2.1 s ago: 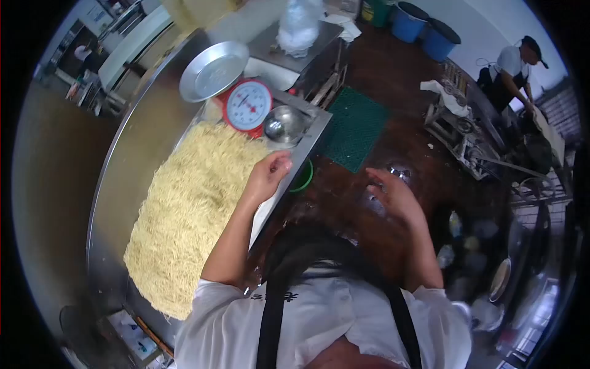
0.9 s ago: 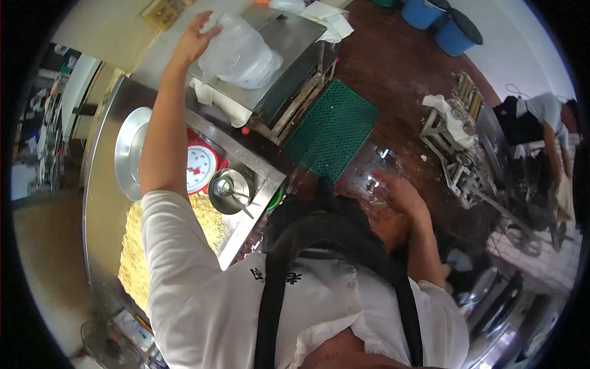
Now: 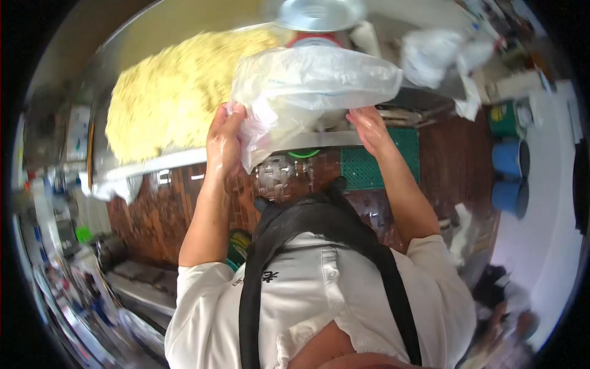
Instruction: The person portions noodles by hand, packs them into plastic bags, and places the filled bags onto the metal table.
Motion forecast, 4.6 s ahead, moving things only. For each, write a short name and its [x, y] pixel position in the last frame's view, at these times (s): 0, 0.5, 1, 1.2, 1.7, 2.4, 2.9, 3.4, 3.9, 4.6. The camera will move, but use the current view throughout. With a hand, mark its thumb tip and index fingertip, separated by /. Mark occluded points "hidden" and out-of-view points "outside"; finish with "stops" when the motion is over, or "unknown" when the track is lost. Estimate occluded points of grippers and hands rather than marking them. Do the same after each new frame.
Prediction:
clear plastic bag: [304, 92] [119, 200] [101, 194] [107, 188] [101, 183] [85, 175] [86, 176] [88, 163] stops
left hand: [240, 107]/[246, 103] [108, 215]/[112, 214] [88, 215]/[91, 216] [97, 215]/[93, 218] [97, 189]/[96, 189] [80, 173]/[80, 166] [79, 163]/[80, 159] [79, 145]/[84, 145] stops
right hand: [352, 109]/[355, 90] [140, 185]/[138, 155] [120, 167]/[120, 162] [104, 161]/[107, 160] [91, 176]/[93, 171] [105, 139]/[103, 129] [110, 137]/[115, 125] [129, 155]/[136, 146] [129, 155]/[137, 148] [116, 161]/[126, 152]

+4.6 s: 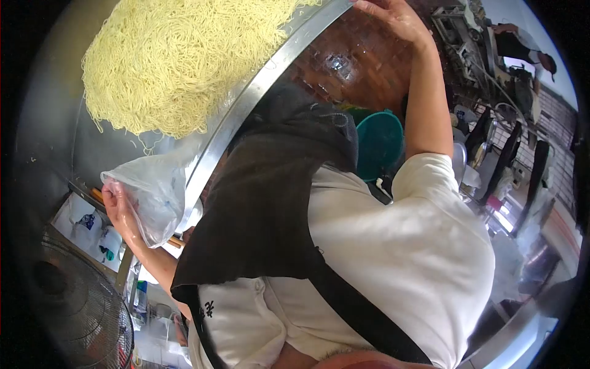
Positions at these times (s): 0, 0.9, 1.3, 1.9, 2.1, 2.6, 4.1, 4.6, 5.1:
clear plastic bag: [155, 194] [148, 191] [63, 213] [120, 161] [113, 174] [121, 180] [134, 190] [132, 193] [137, 180]
portion of yellow noodles: hidden [86, 125] [78, 207] [121, 160] [115, 171] [121, 182] [132, 189] [131, 191] [142, 176]
left hand: [116, 184]/[115, 176] [116, 218]/[115, 213] [54, 229]/[56, 224] [139, 172]/[137, 168] [138, 176]/[139, 175] [144, 163]/[142, 158] [145, 175]/[141, 179] [117, 210]/[119, 205] [129, 175]/[116, 174]
right hand: [358, 2]/outside [68, 132]/[55, 105] [80, 200]/[56, 200] [150, 156]/[131, 156] [112, 175]/[102, 164] [128, 176]/[111, 174] [147, 155]/[139, 162] [144, 157]/[127, 162] [136, 169]/[137, 164]

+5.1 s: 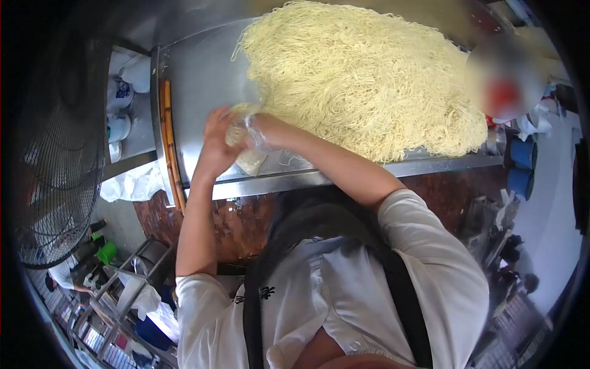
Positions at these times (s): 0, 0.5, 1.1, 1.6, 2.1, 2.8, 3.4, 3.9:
clear plastic bag: [247, 138] [233, 157] [233, 139] [233, 120] [248, 133] [245, 137] [340, 85] [536, 95]
portion of yellow noodles: [245, 138] [237, 154] [236, 137] [232, 119] [248, 133] [245, 138] [343, 105] [538, 99]
left hand: [247, 127]/[237, 111] [235, 149]/[228, 135] [218, 144]/[214, 128] [231, 134]/[230, 133] [197, 139]/[203, 142] [215, 140]/[220, 137] [435, 90]/[428, 88] [561, 113]/[558, 115]
right hand: [243, 126]/[244, 123] [253, 124]/[243, 110] [383, 29]/[386, 20] [260, 128]/[255, 120] [264, 124]/[256, 109] [243, 133]/[231, 105] [473, 107]/[470, 97] [540, 163]/[543, 158]

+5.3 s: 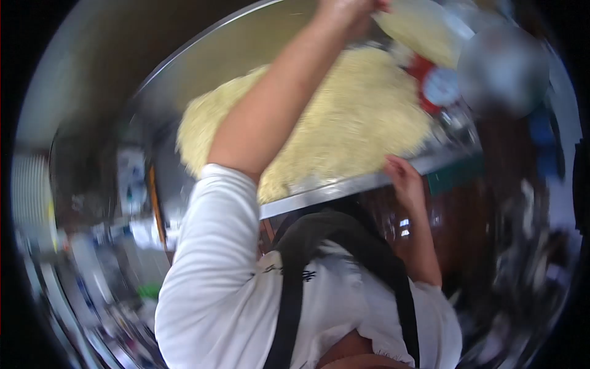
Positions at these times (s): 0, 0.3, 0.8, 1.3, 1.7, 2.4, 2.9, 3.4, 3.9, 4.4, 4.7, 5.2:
clear plastic bag: [419, 28] [259, 112] [157, 145] stops
clear plastic bag: hidden hidden hidden hidden [508, 66] [433, 64] [213, 202] [177, 250] [136, 171] [168, 186] [171, 187] [164, 194]
portion of yellow noodles: [419, 30] [260, 124] [156, 147] stops
portion of yellow noodles: hidden hidden hidden hidden hidden hidden hidden [195, 154] [118, 164] [172, 191] [174, 185] [169, 193]
left hand: outside [159, 88]/[160, 88] [132, 103]/[136, 98] [351, 159]/[354, 152] [355, 147]/[351, 140] [342, 82]/[355, 93] [202, 207]/[195, 199] [181, 263]/[182, 261] [122, 172]/[124, 171] [172, 203]/[169, 199] [178, 198]/[176, 195] [175, 201]/[175, 200]
right hand: [389, 168]/[388, 159] [339, 151]/[336, 144] [311, 171]/[308, 162] [508, 83]/[510, 78] [522, 56]/[531, 66] [437, 109]/[435, 104] [251, 207]/[234, 200] [200, 152]/[189, 144] [91, 150]/[90, 139] [172, 191]/[169, 187] [186, 189]/[182, 185] [172, 194]/[171, 184]

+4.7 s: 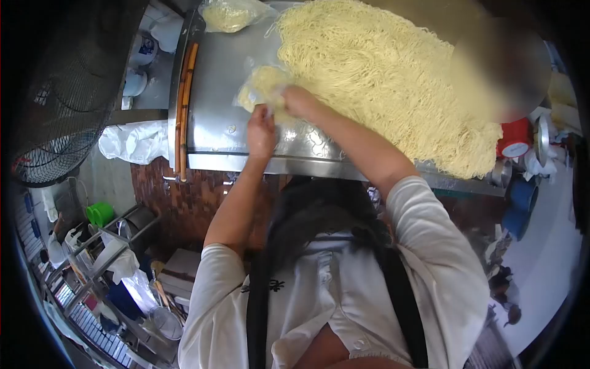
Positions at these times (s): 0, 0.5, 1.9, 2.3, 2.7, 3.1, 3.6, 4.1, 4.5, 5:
clear plastic bag: [262, 89] [251, 99] [241, 97] [269, 100] [274, 99] [281, 110] [254, 141] [275, 110] [267, 94] [275, 107]
portion of yellow noodles: [265, 89] [250, 99] [243, 95] [267, 98] [275, 101] [283, 111] [257, 146] [282, 111] [267, 94] [276, 109]
left hand: [271, 113]/[266, 107] [278, 120]/[273, 116] [273, 108]/[264, 99] [269, 107]/[271, 111] [272, 100]/[274, 106] [291, 102]/[291, 83] [253, 121]/[248, 104] [259, 107]/[266, 88] [272, 96]/[266, 93] [246, 87]/[253, 87]
right hand: [283, 102]/[273, 93] [248, 101]/[244, 84] [288, 112]/[279, 100] [255, 114]/[251, 110] [284, 106]/[280, 91] [342, 119]/[330, 95] [319, 67]/[316, 52] [442, 60]/[444, 60] [289, 111]/[286, 97] [302, 114]/[303, 88]

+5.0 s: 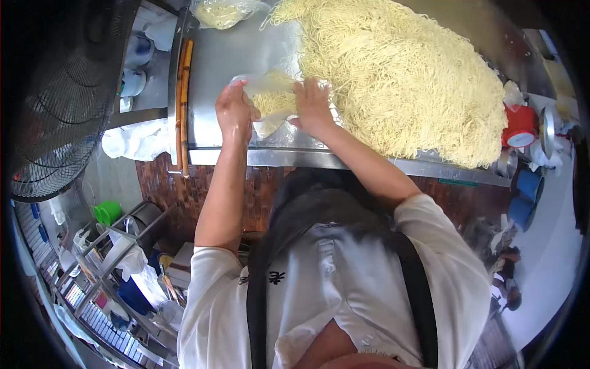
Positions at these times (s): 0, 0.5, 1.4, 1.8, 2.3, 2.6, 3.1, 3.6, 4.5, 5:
clear plastic bag: [270, 101] [273, 103] [423, 91] [564, 156] [554, 146] [554, 145] [553, 146] [562, 160] [254, 41] [254, 41]
portion of yellow noodles: [271, 103] [275, 102] [410, 93] [563, 153] [552, 144] [552, 144] [551, 145] [560, 157] [241, 39] [241, 39]
left hand: [239, 83]/[247, 82] [255, 111]/[259, 103] [485, 100]/[470, 95] unknown
right hand: [300, 106]/[299, 80] [386, 69]/[378, 67] [500, 125]/[497, 107] [546, 202]/[550, 195] [516, 203]/[517, 196] [514, 204]/[515, 197] [506, 205]/[507, 198] [499, 192]/[499, 184] [486, 189]/[485, 177] [554, 174]/[556, 173]

